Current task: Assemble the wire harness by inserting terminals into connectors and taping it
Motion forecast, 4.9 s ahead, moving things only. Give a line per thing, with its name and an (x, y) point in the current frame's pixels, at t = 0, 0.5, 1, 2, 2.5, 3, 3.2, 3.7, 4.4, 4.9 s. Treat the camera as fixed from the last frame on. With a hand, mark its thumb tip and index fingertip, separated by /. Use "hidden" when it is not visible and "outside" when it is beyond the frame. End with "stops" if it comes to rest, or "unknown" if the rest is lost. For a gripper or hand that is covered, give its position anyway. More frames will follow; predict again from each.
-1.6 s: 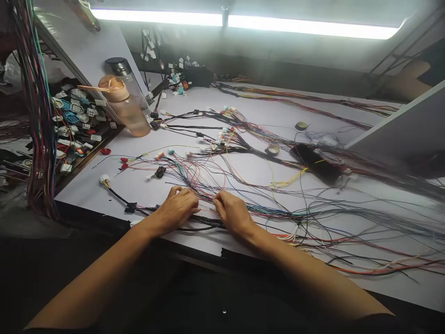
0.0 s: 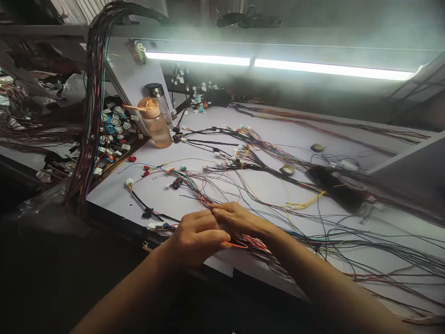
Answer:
red-orange wire: (236, 246) (272, 294) (233, 309) (178, 233) (154, 222) (170, 213) stops
left hand: (226, 246)/(230, 243) (270, 318)/(268, 302) (189, 205)/(197, 200) unknown
right hand: (212, 209)/(213, 220) (207, 205)/(205, 202) (212, 244)/(216, 240) (243, 268)/(237, 267) (256, 248)/(247, 240) (254, 220)/(252, 215) (250, 226)/(252, 228) (239, 204)/(242, 205) (236, 211)/(237, 211) (262, 234)/(262, 231)

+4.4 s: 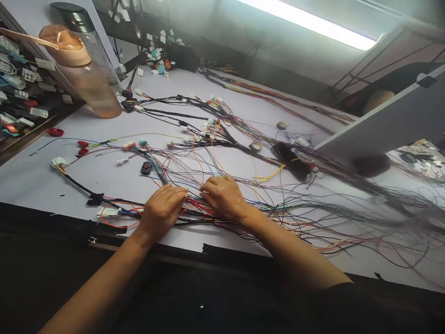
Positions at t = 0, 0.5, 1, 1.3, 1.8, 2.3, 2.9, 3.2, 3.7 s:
left hand: (181, 201)/(188, 196) (185, 210)/(193, 205) (188, 210)/(196, 207) (187, 213)/(195, 211) (184, 213)/(193, 212) (184, 211)/(193, 211) (185, 209)/(191, 209) stops
right hand: (203, 191)/(204, 191) (229, 210)/(229, 207) (201, 203)/(208, 200) (205, 202)/(206, 202) (204, 195)/(205, 191) (204, 198)/(204, 196) (205, 193)/(202, 189) (201, 200)/(200, 197) (200, 196)/(202, 191)

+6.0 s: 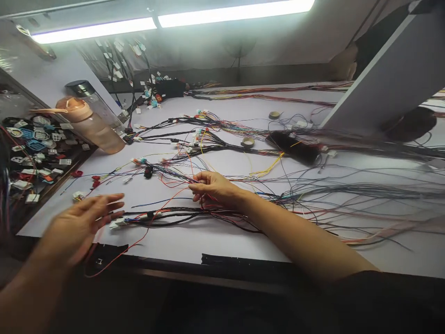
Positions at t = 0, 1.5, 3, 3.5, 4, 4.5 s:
red-orange wire: (138, 242) (156, 193) (147, 215) (137, 214) stops
blue wire: (153, 202) (160, 184) (176, 194) (174, 192) (174, 190) (150, 190)
left hand: (121, 193)/(125, 196) (136, 148)/(139, 147) (83, 157)/(84, 158) (95, 161)/(93, 159) (88, 165)/(88, 165) (91, 161)/(92, 162)
right hand: (189, 186)/(193, 186) (144, 154)/(153, 160) (193, 200)/(191, 181) (208, 200)/(214, 192) (226, 195)/(230, 196) (165, 188)/(169, 193)

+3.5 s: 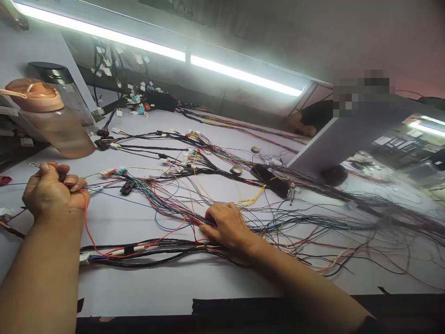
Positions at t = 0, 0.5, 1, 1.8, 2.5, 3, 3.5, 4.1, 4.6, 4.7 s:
red-orange wire: (95, 245) (97, 247) (96, 245) (91, 242) (93, 239) (98, 234) (101, 214) (92, 236) (125, 218) (129, 217)
blue wire: (154, 215) (152, 212) (125, 213) (122, 220) (133, 230) (136, 226) (124, 233) (122, 234) (120, 231) (121, 228)
left hand: (54, 167)/(54, 165) (37, 172)/(40, 171) (49, 168)/(50, 169) (66, 159)/(68, 168) (83, 161)/(89, 162) (82, 163)/(84, 164) (96, 160)/(96, 163) (102, 167)/(101, 171) (141, 166)/(144, 167) (148, 168)/(152, 169)
right hand: (201, 229)/(207, 219) (219, 223)/(223, 225) (156, 214)/(158, 219) (156, 221)/(166, 222) unknown

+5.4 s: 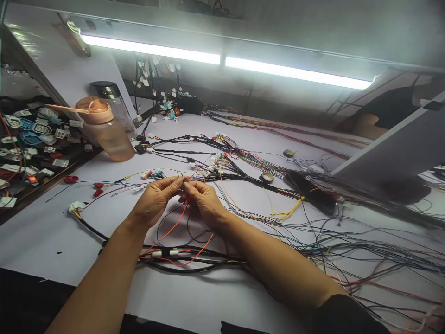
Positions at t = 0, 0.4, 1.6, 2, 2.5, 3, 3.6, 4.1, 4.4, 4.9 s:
black plastic connector: hidden hidden (161, 189) (160, 190) (162, 194) (153, 187) (139, 182) (142, 185) stops
red-orange wire: (174, 225) (175, 230) (169, 248) (169, 231) (172, 220) (176, 231) (244, 257) (234, 254) stops
blue wire: (159, 227) (162, 232) (188, 252) (180, 235) (166, 234) (183, 238) (192, 235) (191, 237) stops
left hand: (183, 180)/(189, 180) (173, 176)/(176, 177) (170, 198)/(171, 184) (165, 197)/(165, 187) (157, 197)/(161, 187) (159, 193)/(159, 180) (146, 187)/(144, 175) stops
right hand: (186, 183)/(183, 193) (184, 185)/(184, 194) (231, 132)/(223, 141) (199, 171)/(198, 179) (179, 195)/(178, 201) (197, 162)/(191, 166) (310, 211)/(303, 211) (300, 212)/(292, 214) stops

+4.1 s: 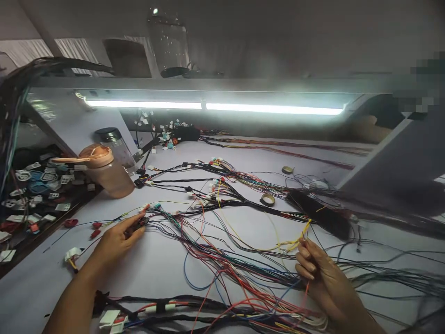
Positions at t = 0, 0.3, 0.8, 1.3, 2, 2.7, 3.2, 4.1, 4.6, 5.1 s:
black plastic connector: (141, 222) (139, 223) (142, 222) (141, 220) (139, 217) (120, 206) (131, 218) (133, 225) (135, 229) (135, 229)
red-orange wire: (240, 302) (245, 306) (243, 304) (239, 300) (243, 301) (231, 298) (212, 273) (165, 310) (162, 259) (169, 257)
blue wire: (191, 283) (193, 287) (193, 284) (194, 285) (196, 283) (193, 280) (195, 282) (175, 260) (167, 251) (160, 249)
left hand: (144, 227)/(143, 214) (144, 228)/(144, 215) (143, 228)/(145, 212) (143, 226)/(146, 211) (138, 223)/(141, 210) (123, 214)/(117, 198) (134, 221)/(128, 209) (118, 214)/(119, 230) (107, 232)/(107, 237) (128, 245)/(124, 245)
right hand: (306, 243)/(300, 244) (305, 243)/(301, 246) (306, 243)/(301, 244) (305, 244)/(300, 244) (305, 242)/(302, 244) (306, 242)/(303, 242) (341, 226)/(330, 225) (188, 279)/(185, 244) (248, 273)/(235, 255) (245, 284)/(240, 276)

